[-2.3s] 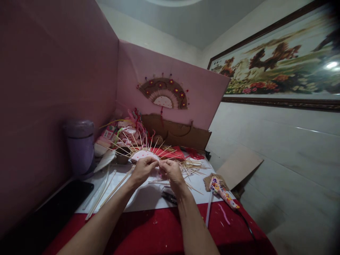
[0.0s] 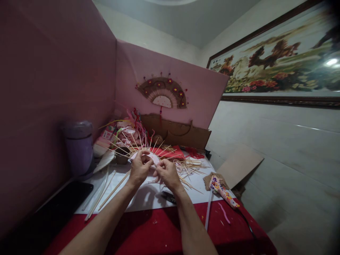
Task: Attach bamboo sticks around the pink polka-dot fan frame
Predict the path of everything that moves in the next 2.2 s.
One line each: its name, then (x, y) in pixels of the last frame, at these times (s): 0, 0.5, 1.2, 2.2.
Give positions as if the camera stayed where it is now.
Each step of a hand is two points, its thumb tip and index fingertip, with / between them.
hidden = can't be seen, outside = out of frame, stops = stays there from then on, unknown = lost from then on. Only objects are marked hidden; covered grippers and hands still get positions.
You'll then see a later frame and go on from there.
left hand: (155, 160)/(149, 154) (156, 161)/(157, 159) (152, 166)/(157, 166) (152, 162)/(152, 158)
right hand: (156, 167)/(157, 168) (157, 166)/(158, 167) (160, 164)/(161, 161) (158, 167)/(158, 169)

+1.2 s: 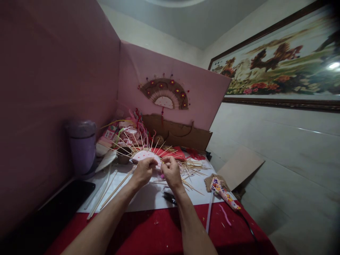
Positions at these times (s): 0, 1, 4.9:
pink polka-dot fan frame with bamboo sticks: (146, 156) (147, 156) (146, 185)
left hand: (153, 166)/(158, 166) (154, 163)/(154, 159) (151, 175)/(153, 173)
right hand: (162, 164)/(163, 161) (160, 167)/(160, 170) unknown

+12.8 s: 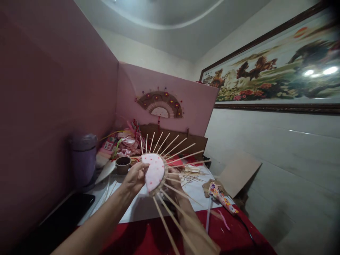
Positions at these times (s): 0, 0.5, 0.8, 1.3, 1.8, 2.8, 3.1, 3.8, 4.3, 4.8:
pink polka-dot fan frame with bamboo sticks: (155, 171) (169, 159) (175, 157) (175, 158) (176, 157) (177, 158) (177, 158) (177, 158) (178, 157) (167, 156)
floral hot glue gun: (221, 198) (221, 198) (221, 198) (221, 198) (221, 198) (221, 198) (221, 198) (221, 198) (218, 192) (216, 186)
left hand: (151, 166)/(151, 161) (166, 159)/(161, 155) (155, 160)/(152, 158) (152, 160)/(150, 156) (150, 160)/(149, 159) (151, 158)/(151, 156) (151, 158)/(151, 157) (151, 158)/(151, 158) (158, 161)/(156, 161) (158, 160)/(158, 159)

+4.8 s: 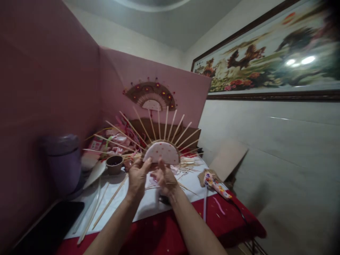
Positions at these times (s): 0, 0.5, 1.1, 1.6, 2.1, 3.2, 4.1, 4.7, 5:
pink polka-dot fan frame with bamboo sticks: (162, 152) (159, 150) (159, 151) (159, 154) (167, 159) (172, 165) stops
floral hot glue gun: (213, 176) (211, 172) (212, 181) (228, 176) (232, 170) (173, 172) stops
left hand: (152, 157)/(152, 156) (150, 156)/(149, 153) (150, 156)/(148, 154) (152, 158)/(150, 156) (160, 163)/(159, 162) (173, 178)/(175, 178) (172, 176)/(175, 176) (173, 176)/(174, 180) (173, 177)/(174, 180)
right hand: (160, 158)/(154, 158) (200, 171)/(198, 169) (213, 186)/(213, 182) (225, 174)/(222, 179) (223, 170)/(217, 169) (167, 173)/(166, 184) stops

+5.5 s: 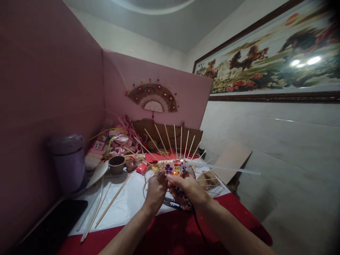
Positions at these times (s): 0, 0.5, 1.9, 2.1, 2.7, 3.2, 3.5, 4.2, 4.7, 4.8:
pink polka-dot fan frame with bamboo sticks: (173, 166) (173, 166) (173, 166) (173, 166) (173, 166) (173, 166) (173, 166) (180, 170) (164, 152) (163, 152)
floral hot glue gun: (176, 171) (176, 171) (176, 171) (176, 171) (176, 171) (176, 171) (176, 169) (215, 161) (226, 184) (216, 182)
left hand: (172, 175)/(175, 183) (171, 174)/(176, 184) (172, 174)/(177, 181) (172, 174)/(176, 180) (172, 175)/(177, 180) (172, 175)/(177, 183) (173, 175)/(175, 185) (173, 172)/(173, 173) (156, 159)/(156, 156) (155, 159)/(154, 155)
right hand: (168, 174)/(170, 186) (168, 173)/(171, 187) (168, 173)/(170, 186) (168, 174)/(171, 188) (168, 173)/(171, 188) (168, 173)/(171, 187) (168, 172)/(170, 184) (210, 160)/(204, 163) (224, 184)/(221, 181) (220, 186)/(217, 181)

